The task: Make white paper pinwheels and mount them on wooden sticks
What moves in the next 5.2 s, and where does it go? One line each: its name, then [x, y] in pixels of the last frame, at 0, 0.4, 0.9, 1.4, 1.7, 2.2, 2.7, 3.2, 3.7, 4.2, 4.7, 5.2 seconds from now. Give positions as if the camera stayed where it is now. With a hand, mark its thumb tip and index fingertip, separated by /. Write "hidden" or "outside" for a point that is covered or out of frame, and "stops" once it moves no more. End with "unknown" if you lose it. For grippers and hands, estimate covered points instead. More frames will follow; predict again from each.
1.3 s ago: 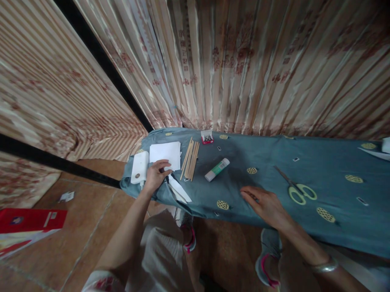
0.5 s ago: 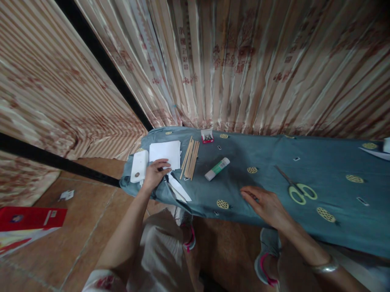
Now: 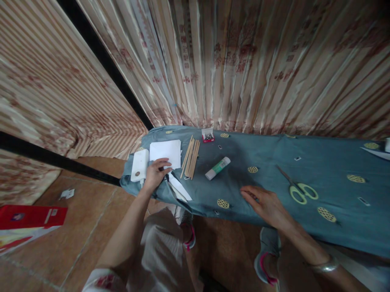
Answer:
white square paper sheet: [166, 152] [166, 152] [166, 151] [163, 149] [168, 145] [251, 185] [255, 188] [250, 183] [246, 182] [246, 183] [247, 182] [252, 187]
left hand: [171, 168]/[171, 166] [171, 168]/[171, 166] [164, 161]/[167, 161] [157, 154]/[159, 154] [161, 145]/[162, 147] [250, 209]/[260, 205] [248, 195]/[250, 199] [253, 205]/[261, 194] [250, 216]/[254, 195] [247, 216]/[252, 194] [247, 216]/[251, 195] [220, 212]/[226, 194]
right hand: [243, 193]/[239, 194] [243, 193]/[239, 194] [243, 193]/[239, 194] [244, 193]/[239, 195] [244, 194]/[239, 196] [279, 194]/[273, 188] [273, 204]/[264, 200] [261, 183]/[258, 185] [258, 179]/[257, 183] [257, 178]/[258, 183] [254, 186]/[257, 175] [286, 209]/[281, 192]

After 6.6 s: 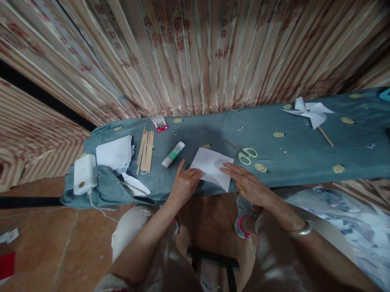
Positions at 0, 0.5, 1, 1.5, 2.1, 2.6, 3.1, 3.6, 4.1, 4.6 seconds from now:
white square paper sheet: [212, 168] [209, 172] [206, 168] [205, 166] [205, 171] [204, 173] [204, 173] [204, 173] [208, 172] [209, 171]
left hand: [199, 177]/[205, 175] [197, 189]/[202, 185] [196, 183]/[198, 185] [192, 176]/[189, 166] [192, 178]/[191, 168] [193, 184]/[197, 179] [194, 183]/[196, 180] [194, 183]/[195, 181] [194, 184]/[196, 180] [203, 188]/[206, 180]
right hand: [236, 182]/[218, 171] [227, 184]/[218, 182] [222, 173]/[219, 176] [217, 163]/[217, 166] [216, 166]/[218, 170] [215, 167]/[218, 170] [214, 166]/[217, 169] [213, 168]/[213, 164] [210, 195]/[200, 188] [232, 185]/[224, 175]

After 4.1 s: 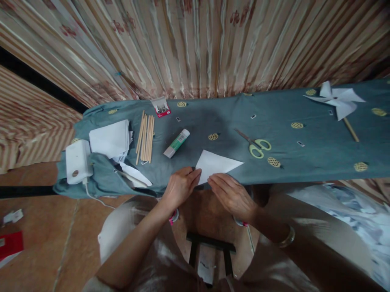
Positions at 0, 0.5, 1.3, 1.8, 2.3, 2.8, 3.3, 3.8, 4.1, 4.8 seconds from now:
white square paper sheet: [214, 165] [217, 163] [213, 160] [211, 161] [212, 161] [211, 160] [210, 171] [210, 159] [206, 157] [199, 147]
left hand: [199, 176]/[200, 172] [209, 182]/[212, 173] [205, 183]/[209, 172] [183, 187]/[187, 176] [181, 185]/[185, 176] [185, 178]/[187, 168] [186, 172]/[188, 164] [194, 166]/[198, 170] [197, 165]/[190, 174] [188, 155]/[187, 155]
right hand: [217, 189]/[206, 181] [240, 180]/[233, 168] [226, 184]/[218, 174] [239, 181]/[234, 170] [243, 172]/[241, 161] [228, 167]/[229, 157] [235, 166]/[232, 165] [233, 155]/[230, 153] [228, 151]/[224, 149] [258, 149]/[260, 144]

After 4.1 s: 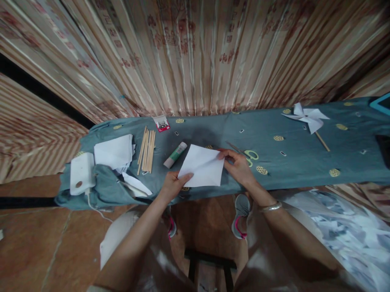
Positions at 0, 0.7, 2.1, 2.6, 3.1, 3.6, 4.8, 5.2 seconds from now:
white square paper sheet: [202, 166] [196, 157] [182, 140] [185, 141] [185, 141] [187, 143] [192, 146] [193, 147]
green-handled scissors: [245, 155] [243, 154] [216, 174] stops
left hand: [194, 174]/[188, 182] [186, 165]/[186, 165] [172, 150]/[171, 150] [174, 151]/[174, 153] [175, 151]/[174, 151] [177, 152]/[176, 151] [181, 155]/[180, 155] [182, 156]/[181, 157]
right hand: [221, 161]/[218, 159] [248, 159]/[250, 155] [217, 180]/[208, 179] [215, 181]/[208, 179] [213, 181]/[208, 179] stops

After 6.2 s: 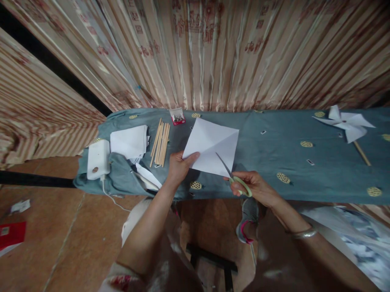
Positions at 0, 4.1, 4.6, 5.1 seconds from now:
white square paper sheet: [212, 146] [204, 148] [203, 150] [216, 157]
green-handled scissors: [233, 178] [248, 166] stops
left hand: [199, 154]/[198, 156] [191, 155]/[191, 158] [190, 158]/[189, 160] [202, 161]/[200, 164]

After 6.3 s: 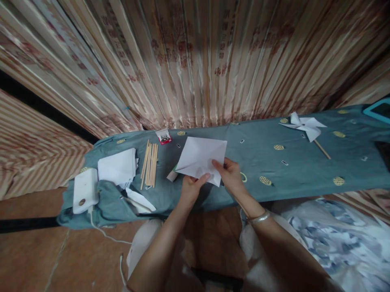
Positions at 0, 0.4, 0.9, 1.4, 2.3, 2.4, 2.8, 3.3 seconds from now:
white square paper sheet: [202, 159] [197, 162] [191, 159] [181, 155] [187, 155] stops
green-handled scissors: [241, 174] [241, 174] [232, 175] [221, 181] [208, 192] stops
left hand: [211, 174]/[205, 167] [201, 172]/[194, 166] [196, 170]/[190, 164] [187, 163]/[178, 157] [192, 165]/[184, 158] [192, 165]/[184, 158] [192, 165]/[184, 159] [190, 167]/[187, 162]
right hand: [212, 161]/[209, 161] [228, 163]/[223, 169] [237, 181]/[234, 172] [223, 186]/[217, 185] [207, 200]/[202, 197] [207, 200]/[202, 197] [205, 200]/[201, 197] [207, 198]/[202, 196]

